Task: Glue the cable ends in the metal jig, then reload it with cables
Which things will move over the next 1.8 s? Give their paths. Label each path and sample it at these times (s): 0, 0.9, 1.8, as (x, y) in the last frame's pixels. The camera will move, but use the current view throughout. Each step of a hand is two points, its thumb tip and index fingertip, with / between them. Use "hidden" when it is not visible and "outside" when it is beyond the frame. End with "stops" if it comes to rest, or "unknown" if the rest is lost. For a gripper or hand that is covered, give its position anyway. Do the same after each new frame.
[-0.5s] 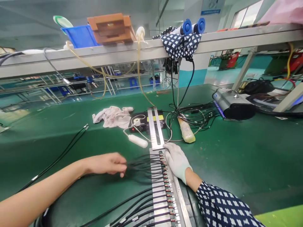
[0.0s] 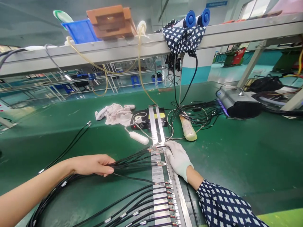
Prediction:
thick bundle of black cables: (54, 192) (41, 207) (51, 198)
left hand: (117, 170)/(106, 175) outside (140, 204)/(121, 220)

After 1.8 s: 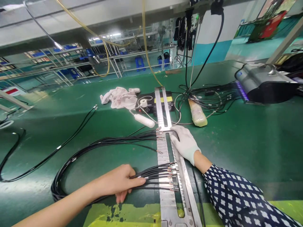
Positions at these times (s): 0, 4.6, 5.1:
thin bunch of black cables: (42, 163) (90, 185) (48, 202)
left hand: (145, 181)/(128, 192) (86, 143)/(81, 144) (95, 139)/(94, 139)

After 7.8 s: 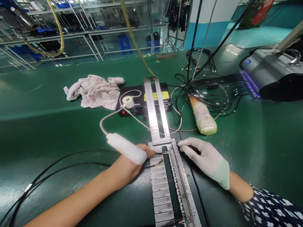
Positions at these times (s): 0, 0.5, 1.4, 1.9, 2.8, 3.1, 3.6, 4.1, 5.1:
thin bunch of black cables: (28, 189) (32, 188) (37, 187) (36, 190) (29, 197) (38, 190) (36, 193) (31, 200) outside
left hand: (146, 157)/(157, 155) (150, 156)/(157, 155) (152, 162)/(163, 157) (144, 165)/(157, 157) (142, 170)/(154, 166) (134, 167)/(153, 162) (140, 170)/(155, 164) (139, 174)/(155, 164) (153, 175)/(168, 167)
right hand: (183, 147)/(178, 146) (184, 147)/(177, 146) (184, 147)/(177, 146) (183, 147)/(177, 146) (187, 156)/(180, 155) (187, 156)/(180, 155) (186, 156)/(180, 155) (186, 155)/(179, 154) (185, 179)/(178, 176)

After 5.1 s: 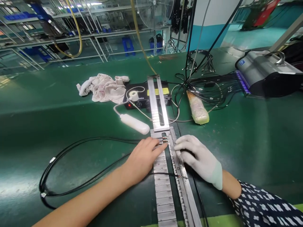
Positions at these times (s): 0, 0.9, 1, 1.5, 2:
thin bunch of black cables: (49, 167) (63, 158) (65, 155) (76, 148) (80, 146)
left hand: (154, 153)/(166, 147) (143, 163)/(157, 157) (139, 156)/(155, 149) (134, 153)/(154, 147) (135, 152)/(156, 147)
right hand: (179, 154)/(174, 153) (182, 142)/(177, 147) stops

